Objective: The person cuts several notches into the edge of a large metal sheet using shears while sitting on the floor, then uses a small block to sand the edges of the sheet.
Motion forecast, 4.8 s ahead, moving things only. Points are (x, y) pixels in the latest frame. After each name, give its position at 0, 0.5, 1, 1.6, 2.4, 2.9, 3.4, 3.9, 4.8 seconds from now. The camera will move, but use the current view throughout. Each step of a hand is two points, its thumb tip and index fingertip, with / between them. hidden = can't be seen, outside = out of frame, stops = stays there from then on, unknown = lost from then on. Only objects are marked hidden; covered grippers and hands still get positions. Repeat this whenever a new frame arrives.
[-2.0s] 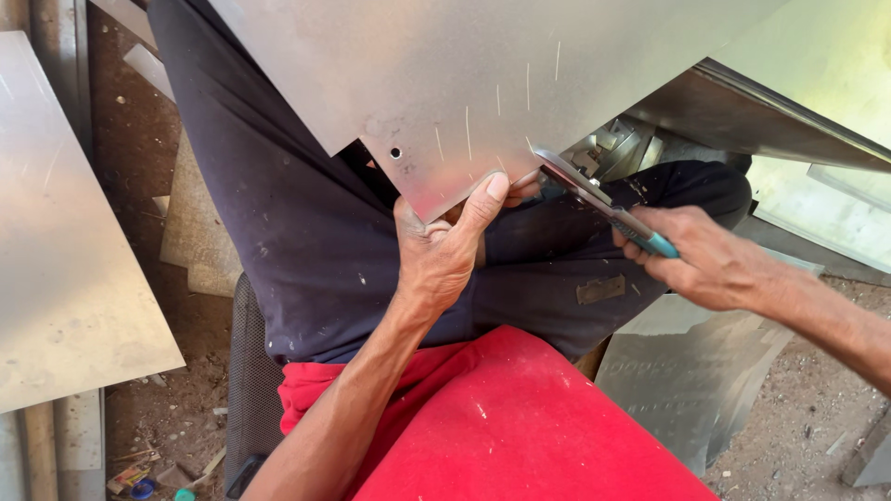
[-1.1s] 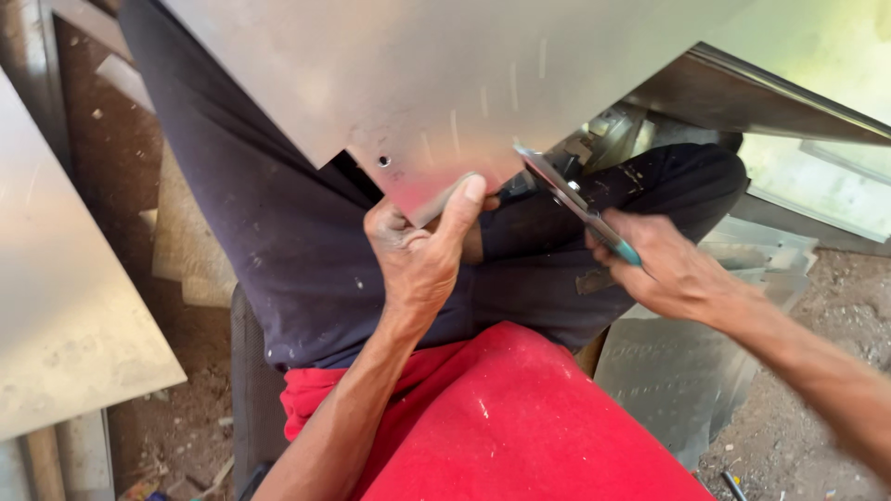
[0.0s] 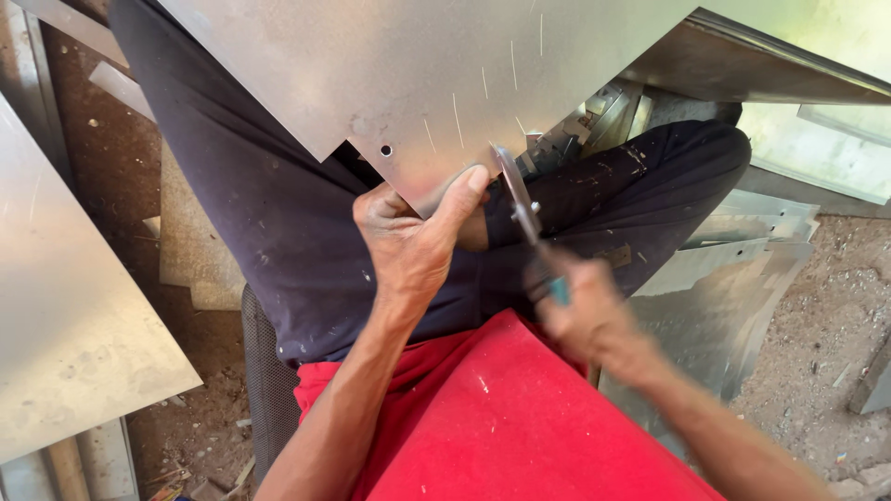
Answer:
metal shears with teal handles: (529, 225) (508, 249) (551, 324) (648, 340) stops
large metal sheet with notched edge: hidden hidden (559, 63) outside outside outside outside outside outside
left hand: (474, 178)/(471, 168) (446, 198)/(442, 193) (545, 154)/(525, 148) (439, 254)/(438, 188) outside (735, 145)/(720, 152) (544, 382)/(563, 342) (404, 300)/(407, 260) (628, 240)/(647, 206)
right hand: (545, 296)/(535, 275) (540, 308)/(523, 295) (583, 386)/(584, 370) (478, 213)/(469, 213) (606, 210)/(579, 189) (729, 310)/(695, 297) (816, 189)/(809, 190) (773, 199)/(758, 201) unknown

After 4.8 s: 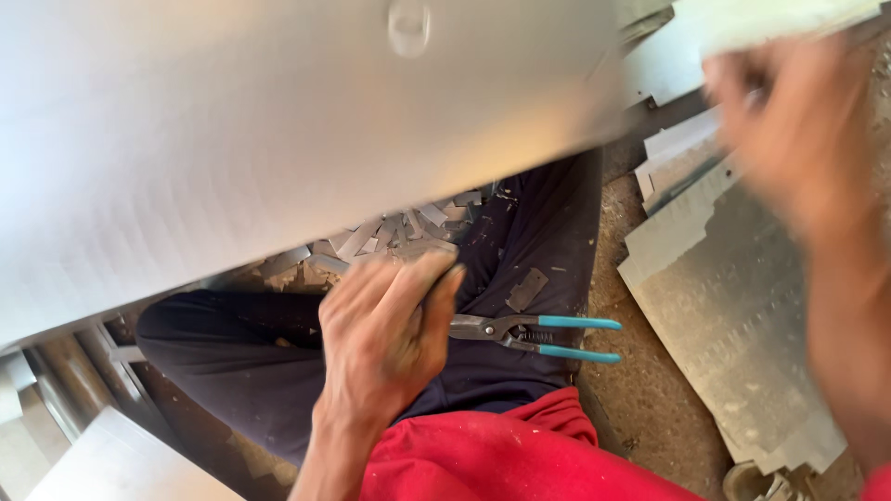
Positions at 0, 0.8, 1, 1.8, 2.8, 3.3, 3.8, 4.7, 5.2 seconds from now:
metal shears with teal handles: (526, 334) (526, 334) (526, 334) (526, 334) (579, 256) (517, 278) (488, 277) (577, 242) (545, 279)
large metal sheet with embossed ring: (292, 125) (346, 128) (349, 118) (363, 128) (334, 218) (304, 274) (313, 273) (334, 193) (370, 191)
small dark sanding block: hidden (620, 174) (517, 209) (532, 213) hidden hidden hidden hidden hidden
left hand: (460, 276)/(447, 250) (472, 212)/(554, 123) (498, 192)/(560, 116) (499, 192)/(560, 129) (360, 297)/(360, 293) (405, 317)/(402, 332) (410, 323)/(411, 338) (448, 246)/(457, 240) (498, 208)/(500, 203)

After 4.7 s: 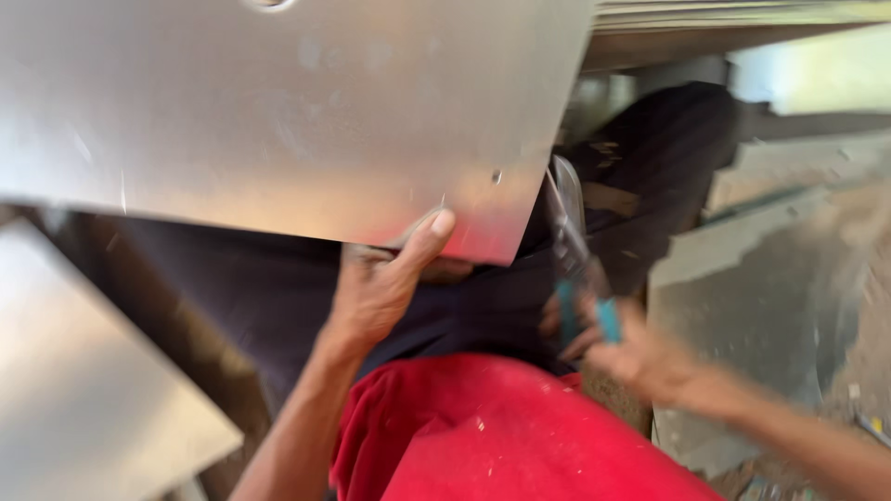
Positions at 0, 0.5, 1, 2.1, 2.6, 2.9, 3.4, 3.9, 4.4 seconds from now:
metal shears with teal handles: (576, 253) (521, 277) (522, 267) (596, 283) (606, 285) (619, 294) (557, 244) (552, 219) (574, 265)
large metal sheet with embossed ring: (306, 104) (368, 114) (366, 121) (318, 98) (304, 95) (278, 93) (363, 48) (382, 46) (350, 73)
left hand: (440, 222)/(450, 215) (510, 191)/(511, 184) (498, 203)/(489, 201) (549, 168)/(531, 167) (569, 151)/(537, 158) (529, 207)/(503, 209) (559, 155)/(555, 142) (563, 149)/(560, 132) (517, 162)/(518, 161)
right hand: (596, 356)/(557, 309) (513, 362)/(485, 299) (511, 340)/(490, 307) (572, 354)/(565, 344) (560, 345)/(549, 326) (569, 349)/(557, 327) (525, 329)/(501, 279) (518, 302)/(503, 286) (579, 351)/(548, 315)

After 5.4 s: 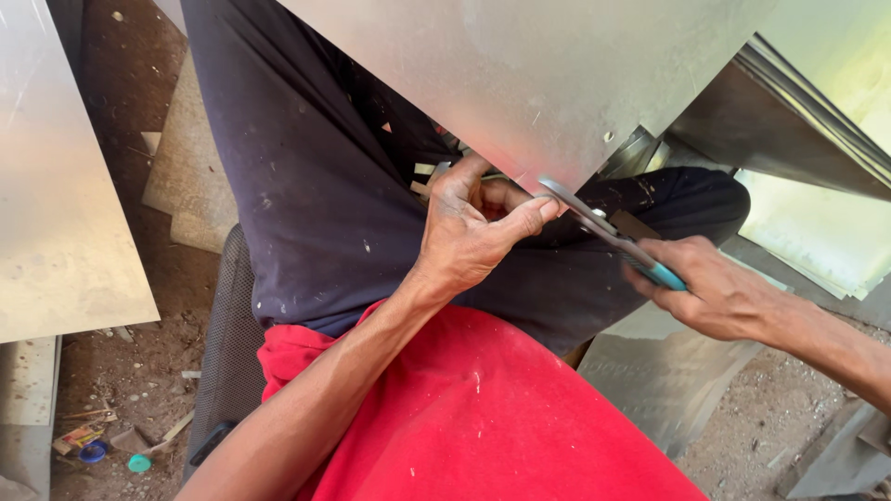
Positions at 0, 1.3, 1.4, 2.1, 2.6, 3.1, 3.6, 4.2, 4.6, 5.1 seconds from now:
metal shears with teal handles: (610, 234) (650, 265) (647, 260) (668, 257) (713, 241) (640, 242) (694, 265) (726, 272) (570, 258) (457, 194)
large metal sheet with embossed ring: (529, 63) (574, 50) (566, 49) (533, 39) (550, 50) (523, 39) (498, 27) (444, 24) (297, 31) (251, 52)
left hand: (551, 206)/(539, 174) (679, 191)/(674, 177) (675, 190)/(670, 172) (575, 135)/(567, 133) (589, 150)/(586, 150) (655, 183)/(656, 159) (659, 175)/(630, 199) outside/(46, 31) (463, 97)/(447, 78) (390, 139)/(405, 126)
right hand: (644, 288)/(639, 275) (572, 330)/(562, 308) (569, 325)/(558, 309) (625, 342)/(594, 302) (657, 313)/(646, 305) (553, 322)/(542, 304) (630, 313)/(622, 308) (605, 312)/(605, 297) (570, 307)/(551, 285) (571, 282)/(543, 253)

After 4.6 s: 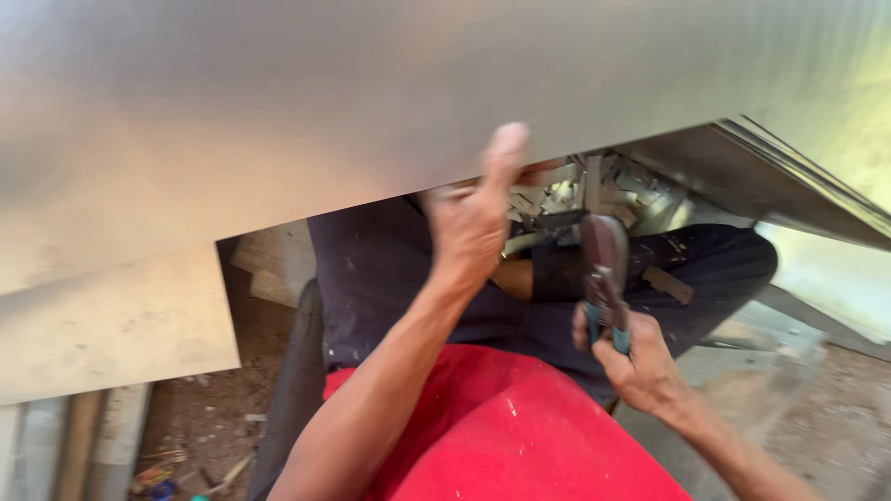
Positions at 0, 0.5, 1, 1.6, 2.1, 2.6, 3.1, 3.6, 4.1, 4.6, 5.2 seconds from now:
metal shears with teal handles: (606, 285) (495, 221) (627, 205) (735, 242) (672, 366) (781, 361) (781, 361) (781, 361) (781, 361) (781, 361) (631, 348)
large metal sheet with embossed ring: (362, 97) (326, 114) (362, 106) (498, 110) (474, 117) (448, 107) (566, 80) (554, 51) (557, 52) (526, 10) (669, 98)
small dark sanding block: hidden hidden hidden hidden hidden hidden (749, 220) (766, 213) (784, 207) (686, 246) hidden
left hand: (501, 147)/(485, 131) (438, 183)/(450, 172) (487, 190)/(485, 176) (656, 198)/(650, 187) (667, 262)/(656, 231) (342, 238)/(336, 249) (610, 241)/(595, 277) (607, 234)/(595, 263) (613, 242)/(591, 280) (598, 222)/(580, 244) (690, 229)/(674, 231)
right hand: (603, 342)/(582, 320) (604, 314)/(574, 287) (652, 295)/(631, 279) (619, 318)/(630, 312) (666, 430)/(685, 402) (718, 278)/(727, 263) (752, 234)/(764, 222) (744, 270)/(729, 259) (795, 206)/(800, 188) (725, 267)/(709, 253) (642, 433)/(647, 412)

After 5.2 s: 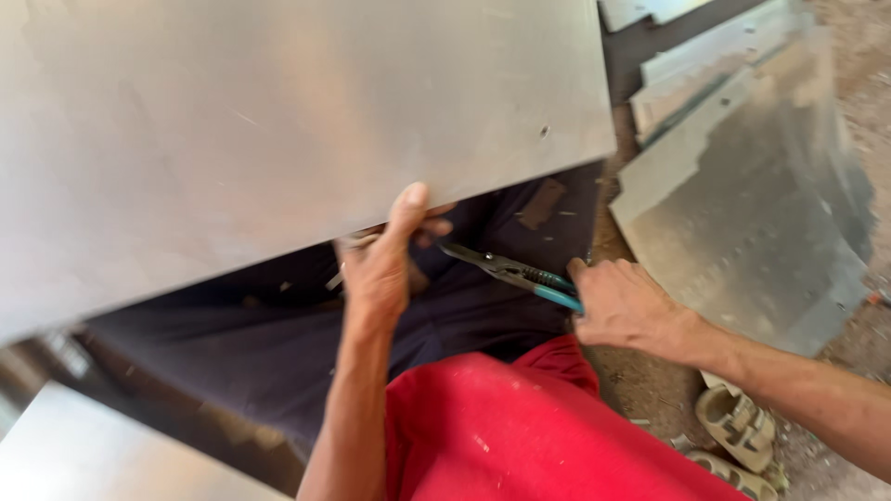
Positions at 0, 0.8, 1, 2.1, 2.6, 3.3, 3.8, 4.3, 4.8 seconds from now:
metal shears with teal handles: (515, 273) (562, 196) (559, 191) (366, 276) (364, 260) (380, 223) (434, 213) (300, 267) (288, 265)
large metal sheet with embossed ring: (292, 125) (344, 79) (350, 85) (222, 195) (234, 192) (227, 140) (219, 172) (150, 225) (148, 239)
small rectangular metal offcut: hidden hidden hidden hidden hidden (311, 267) (245, 305) (176, 344) hidden
left hand: (410, 192)/(413, 195) (513, 130)/(507, 127) (512, 125)/(507, 123) (284, 290)/(293, 288) (306, 282)/(317, 285) (334, 278)/(320, 270) (310, 241)/(334, 276) (215, 327)/(215, 307) (226, 338)/(235, 322)
right hand: (598, 316)/(594, 292) (579, 287)/(554, 279) (572, 278)/(559, 279) (474, 286)/(432, 270) (465, 272)/(457, 263) (484, 240)/(481, 231) (518, 214)/(503, 216) (426, 223)/(400, 222) (400, 210)/(398, 205)

